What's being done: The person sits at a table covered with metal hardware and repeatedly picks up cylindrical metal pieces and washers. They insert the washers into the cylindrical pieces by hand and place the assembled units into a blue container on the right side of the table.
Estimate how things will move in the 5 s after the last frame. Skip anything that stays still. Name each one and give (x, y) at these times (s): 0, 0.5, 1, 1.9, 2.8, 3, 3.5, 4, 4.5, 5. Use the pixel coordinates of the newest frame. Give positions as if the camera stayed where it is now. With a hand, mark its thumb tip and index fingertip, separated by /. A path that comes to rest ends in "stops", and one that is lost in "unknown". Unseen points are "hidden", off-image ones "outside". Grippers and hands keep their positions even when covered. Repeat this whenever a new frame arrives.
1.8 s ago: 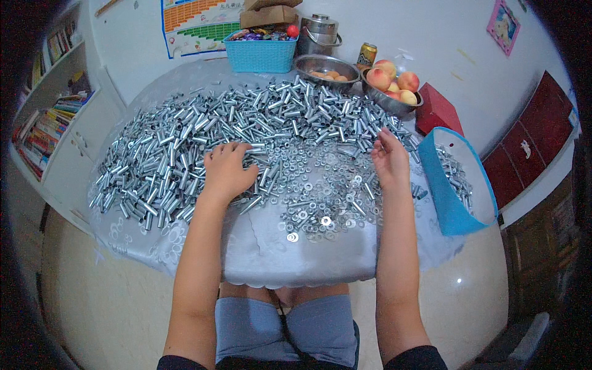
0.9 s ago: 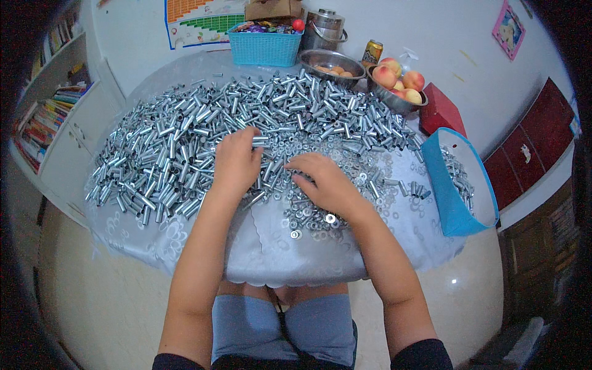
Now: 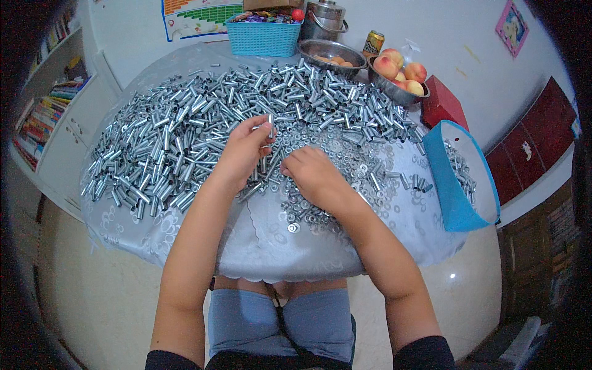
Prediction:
silver metal sleeve: (271, 125) (270, 125) (267, 125) (279, 137) (290, 129) (293, 131) (293, 130) (297, 137) (320, 156) (321, 156)
silver bolt: hidden hidden (280, 159) (283, 151) (287, 145) (291, 146) (290, 146) (293, 152) hidden hidden
left hand: (269, 124)/(271, 121) (265, 124)/(270, 125) (264, 124)/(268, 124) (280, 132)/(282, 135) (285, 134)/(293, 136) (288, 137)/(296, 138) (288, 136)/(293, 135) (294, 142)/(296, 139) (312, 164)/(316, 159) (313, 165)/(316, 160)
right hand: (288, 174)/(288, 168) (288, 174)/(287, 169) (290, 164)/(289, 159) (294, 164)/(290, 157) (323, 148)/(331, 129) (320, 172)/(322, 161) (317, 176)/(320, 167) (313, 175)/(314, 168) (331, 141)/(329, 134) (332, 142)/(328, 131)

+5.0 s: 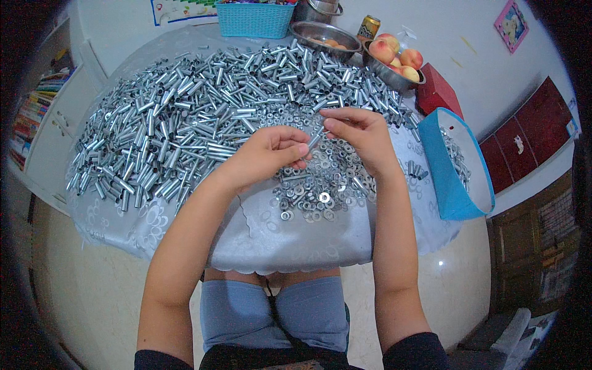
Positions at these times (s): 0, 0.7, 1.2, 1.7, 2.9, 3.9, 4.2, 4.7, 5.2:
silver metal sleeve: (315, 139) (311, 137) (306, 137) (306, 139) (295, 138) (284, 132) stops
small metal washer: (325, 129) (322, 125) (316, 126) (315, 127) (305, 126) hidden hidden hidden hidden
left hand: (307, 148)/(310, 143) (304, 143)/(308, 144) (300, 139)/(303, 145) (299, 142)/(303, 146) (298, 120)/(295, 148) (292, 116)/(282, 141) stops
right hand: (327, 125)/(323, 113) (327, 124)/(316, 113) (323, 128)/(312, 115) (321, 132)/(311, 120) (310, 134)/(309, 122) (306, 155)/(302, 148) (305, 154)/(304, 148) (314, 125)/(315, 119) (312, 129)/(311, 121)

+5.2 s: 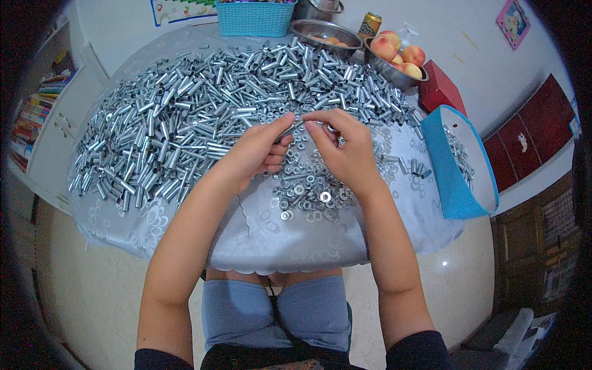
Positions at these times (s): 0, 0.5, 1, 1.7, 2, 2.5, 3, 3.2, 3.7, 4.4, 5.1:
small metal nut: (302, 119) (297, 124) (304, 127) (305, 133) (302, 129) (303, 129) (305, 129) (300, 122) hidden hidden hidden
left hand: (290, 115)/(282, 144) (289, 116)/(283, 143) (293, 121)/(286, 149) (294, 123)/(285, 150) (291, 122)/(284, 149) (293, 120)/(284, 148) (294, 117)/(286, 151) (286, 109)/(279, 145) (292, 114)/(288, 152) (287, 132)/(278, 155) (292, 123)/(286, 150)
right hand: (312, 128)/(310, 119) (329, 127)/(312, 110) (313, 127)/(307, 121) (314, 135)/(301, 119) (318, 126)/(310, 102) (307, 130)/(305, 110) (306, 135)/(309, 122) (305, 128)/(308, 114) (303, 137)/(303, 130) (298, 150)/(301, 142) (301, 139)/(304, 145)

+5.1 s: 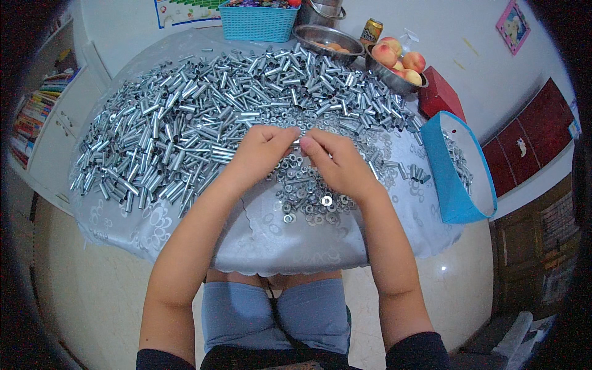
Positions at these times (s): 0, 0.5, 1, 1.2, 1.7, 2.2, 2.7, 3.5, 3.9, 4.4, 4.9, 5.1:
left hand: (295, 128)/(288, 154) (286, 125)/(279, 154) (289, 128)/(281, 156) (289, 126)/(282, 156) (291, 126)/(286, 154) (289, 125)/(282, 158) (298, 139)/(279, 151) (292, 129)/(278, 149) (294, 124)/(281, 137) (273, 125)/(267, 127) (267, 136)/(262, 132) (274, 151)/(267, 143)
right hand: (304, 144)/(307, 150) (305, 142)/(303, 151) (299, 148)/(301, 145) (300, 148)/(304, 140) (299, 147)/(303, 137) (298, 154)/(307, 159) (309, 133)/(325, 165) (306, 126)/(311, 155) (405, 99)/(398, 108) (417, 111)/(415, 114) (327, 126)/(330, 129) (335, 122)/(339, 125)

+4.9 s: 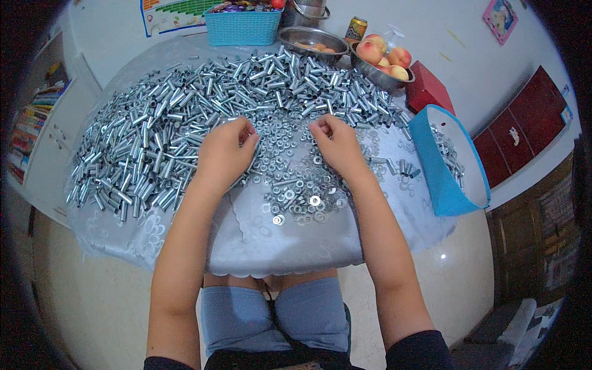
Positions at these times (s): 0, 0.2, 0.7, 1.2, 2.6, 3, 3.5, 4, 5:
silver metal sleeve: hidden hidden hidden (347, 124) hidden (291, 129) (273, 123) (280, 126) (281, 128)
left hand: (254, 139)/(249, 136) (261, 155)/(254, 147) (276, 150)/(275, 140) (278, 138)/(277, 140) (275, 119)/(281, 141) (286, 126)/(282, 151) (268, 116)/(265, 143) (276, 120)/(272, 145) (275, 123)/(273, 151)
right hand: (313, 127)/(316, 129) (321, 122)/(326, 125) (359, 130)/(360, 129) (342, 131)/(348, 127) (280, 146)/(277, 137) (299, 125)/(299, 125) (304, 157)/(303, 146) (296, 163)/(291, 148) (313, 150)/(312, 140)

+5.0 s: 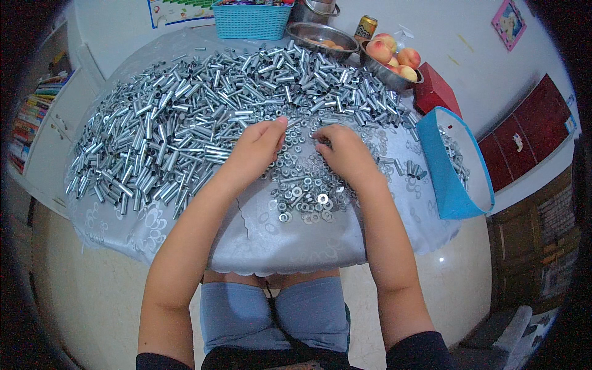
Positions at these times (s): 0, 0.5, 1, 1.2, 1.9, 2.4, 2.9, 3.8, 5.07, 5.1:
silver metal sleeve: (290, 123) (291, 124) (289, 124) (289, 124) (292, 124) (291, 129) (272, 122) (275, 126) stops
small metal washer: hidden hidden (300, 139) (305, 121) (303, 119) (302, 125) hidden hidden hidden hidden
left hand: (284, 117)/(281, 147) (283, 119)/(279, 148) (285, 119)/(278, 143) (282, 119)/(279, 146) (285, 118)/(282, 145) (285, 109)/(277, 141) (266, 101)/(257, 132) (268, 105)/(261, 134) (275, 111)/(268, 136) (275, 111)/(268, 136)
right hand: (320, 147)/(319, 137) (319, 145)/(320, 138) (309, 147)/(303, 137) (307, 127)/(307, 115) (310, 126)/(307, 122) (305, 127)/(303, 118) (325, 150)/(325, 143) (308, 157)/(314, 149) (308, 147)/(304, 139) (308, 146)/(304, 138)

